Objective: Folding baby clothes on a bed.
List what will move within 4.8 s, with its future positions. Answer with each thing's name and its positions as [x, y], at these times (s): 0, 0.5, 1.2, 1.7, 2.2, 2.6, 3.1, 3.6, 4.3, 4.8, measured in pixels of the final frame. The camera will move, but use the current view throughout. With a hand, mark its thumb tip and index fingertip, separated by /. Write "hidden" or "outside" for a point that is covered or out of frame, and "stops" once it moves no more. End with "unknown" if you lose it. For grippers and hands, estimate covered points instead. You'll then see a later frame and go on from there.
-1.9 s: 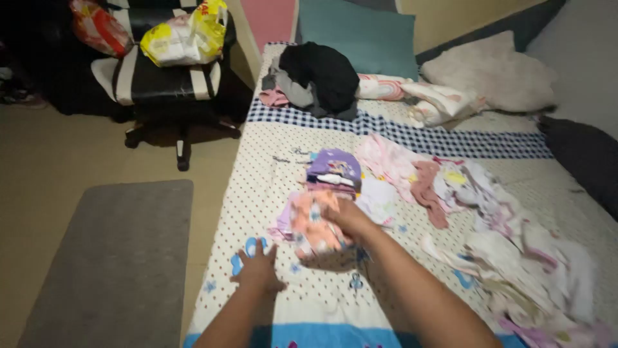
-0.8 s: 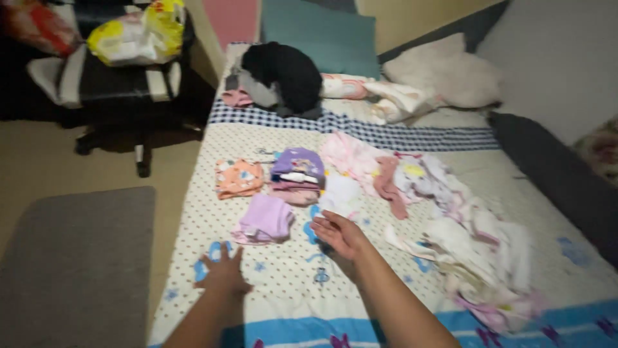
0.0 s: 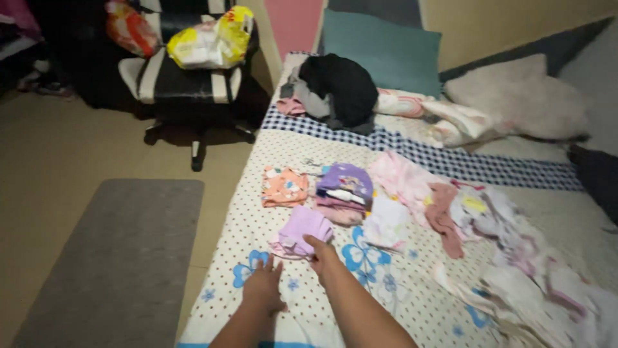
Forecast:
lilac folded baby garment: [302, 233] [284, 176] [270, 182] stops
white shorts with pink trim: hidden hidden hidden hidden hidden hidden outside outside [521, 253] [591, 245]
cream and pale pink garment: [483, 307] [483, 307] [483, 307] [483, 307] [483, 307] [481, 305] [420, 303] stops
crumpled white baby garment: [512, 287] [512, 287] [512, 287] [512, 287] [512, 287] [512, 287] [512, 287] [478, 254] [472, 284] [472, 284]
left hand: [282, 313]/[280, 262] [287, 308]/[283, 260] [268, 302]/[265, 256] [341, 263]/[338, 237] [341, 257]/[333, 237] [345, 268]/[340, 250] [364, 264]/[361, 246] [380, 275]/[372, 255] [376, 336]/[384, 307] [393, 302]/[389, 290]
right hand: [306, 234]/[309, 236] [291, 180]/[296, 178] [296, 200]/[320, 175] [397, 259]/[415, 234] [475, 307]/[496, 286] [488, 316]/[498, 312] [550, 292]/[613, 285] [454, 283]/[475, 274] [464, 250]/[480, 232] [501, 219]/[505, 198]

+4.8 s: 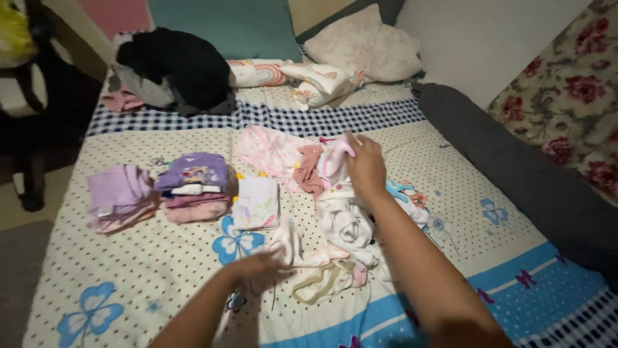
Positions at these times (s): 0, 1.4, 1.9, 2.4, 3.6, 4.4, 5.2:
white shorts with pink trim: [338, 166] hidden hidden hidden hidden hidden outside
left hand: [282, 263]/[282, 252] [94, 222]/[130, 197] [30, 224]/[90, 188] [75, 204]/[79, 180] [99, 186]/[97, 175] [123, 232]/[111, 176] [149, 346]/[149, 332]
right hand: [348, 155]/[346, 135] [179, 212]/[170, 199] [163, 230]/[168, 207] [161, 203]/[164, 172] [218, 153]/[222, 159] [116, 229]/[116, 189] [214, 316]/[208, 309]

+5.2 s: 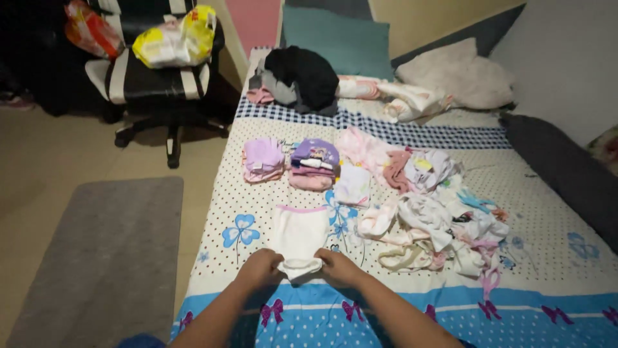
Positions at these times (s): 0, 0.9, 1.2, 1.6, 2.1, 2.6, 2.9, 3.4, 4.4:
orange patterned baby garment: [267, 177] [267, 177] [267, 177] [267, 177] [267, 177] [267, 177] [244, 158] [235, 201] [252, 128]
lilac folded baby garment: [264, 156] [264, 156] [264, 156] [264, 156] [264, 156] [257, 153] [251, 147] [250, 204] [269, 116]
white shorts with pink trim: [300, 242] [304, 249] [304, 249] [298, 223] [260, 222] [265, 225] [264, 226] [266, 243] [260, 141]
left hand: [279, 271]/[278, 263] [283, 242]/[277, 245] [284, 242]/[280, 245] [275, 219]/[274, 229] [242, 217]/[252, 219] [232, 214]/[251, 218] [227, 215]/[249, 218] [224, 217]/[244, 211] [243, 214]/[246, 211]
right hand: [320, 268]/[314, 262] [310, 235]/[319, 234] [309, 239]/[311, 235] [308, 211]/[313, 210] [274, 198]/[282, 173] [262, 190]/[262, 161] [262, 166]/[263, 151] [276, 238]/[252, 216] [271, 138]/[269, 122]

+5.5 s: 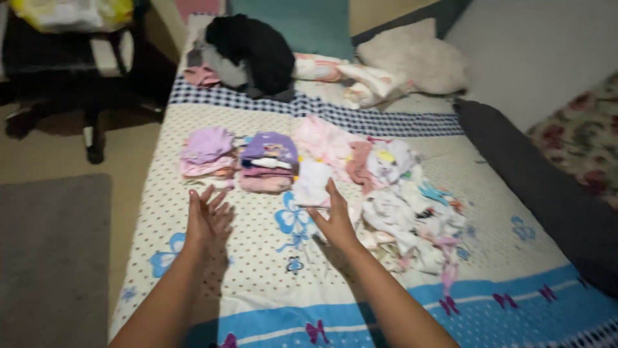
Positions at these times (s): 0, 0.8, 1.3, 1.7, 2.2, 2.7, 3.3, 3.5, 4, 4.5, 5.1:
white top with blue trim: [425, 191] [425, 191] [409, 194] [390, 180] [438, 168] [301, 211] [250, 246] stops
crumpled white baby garment: [389, 215] [389, 215] [378, 218] [392, 228] [393, 222] stops
left hand: [191, 194]/[211, 190] [407, 257]/[403, 212] [384, 259]/[385, 235] [383, 262]/[381, 235] [376, 200]/[366, 179] [287, 212]/[286, 203] [253, 301]/[246, 255] [252, 306]/[245, 251] [239, 292]/[243, 245] [231, 292]/[241, 246] [223, 238]/[227, 225]
right hand: [309, 211]/[333, 179] [426, 209]/[443, 195] [407, 199]/[429, 189] [406, 196]/[415, 183] [452, 158]/[450, 149] [339, 186]/[331, 176] [253, 279]/[261, 247] [248, 280]/[257, 248] [260, 283]/[260, 240] stops

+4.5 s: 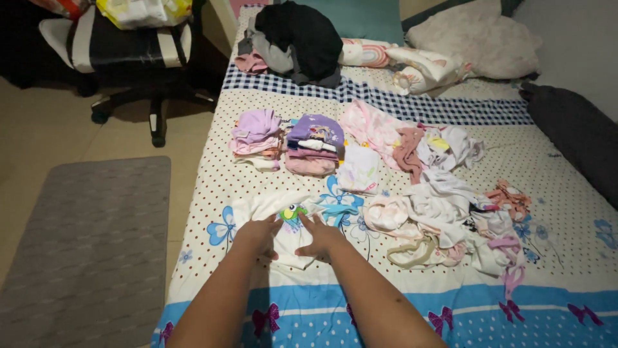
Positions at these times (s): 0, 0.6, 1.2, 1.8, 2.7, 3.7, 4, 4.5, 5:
white top with blue trim: [290, 220] [291, 224] [301, 213] [318, 159] [328, 166] [263, 200] [265, 194] [285, 206] [281, 184]
left hand: [270, 261]/[279, 220] [263, 212]/[266, 200] [280, 167]/[284, 154] [292, 95]/[297, 79] [254, 112]/[257, 104] [293, 119]/[299, 117] [293, 120]/[297, 122] [327, 143]/[335, 138] [284, 112]/[293, 101]
right hand: [299, 257]/[300, 211] [300, 259]/[301, 215] [311, 229]/[313, 225] [366, 171]/[369, 160] [408, 150]/[413, 141] [317, 175]/[304, 183] [286, 186]/[274, 186] [287, 183]/[274, 181] [336, 169]/[324, 165]

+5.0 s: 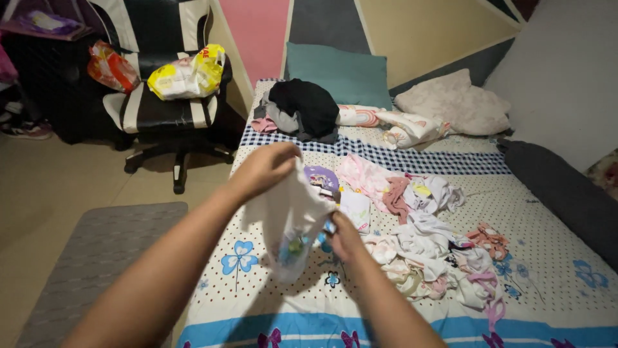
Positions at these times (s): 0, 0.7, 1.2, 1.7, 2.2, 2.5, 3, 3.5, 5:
white top with blue trim: [290, 220] [307, 219] [297, 243] [299, 269] [299, 263] stops
left hand: [292, 164]/[299, 157] [260, 164]/[254, 155] [245, 273]/[249, 263] [247, 308]/[246, 296] [256, 258]/[250, 257] [251, 256]/[244, 256] [249, 258]/[242, 261] [250, 257]/[240, 258] [260, 246]/[258, 236]
right hand: [335, 210]/[325, 207] [361, 190]/[362, 178] [351, 270]/[347, 262] [352, 299]/[352, 295] [343, 272]/[344, 271] [330, 269]/[336, 261] [337, 252]/[342, 258] [335, 253]/[344, 258] [335, 249]/[343, 239]

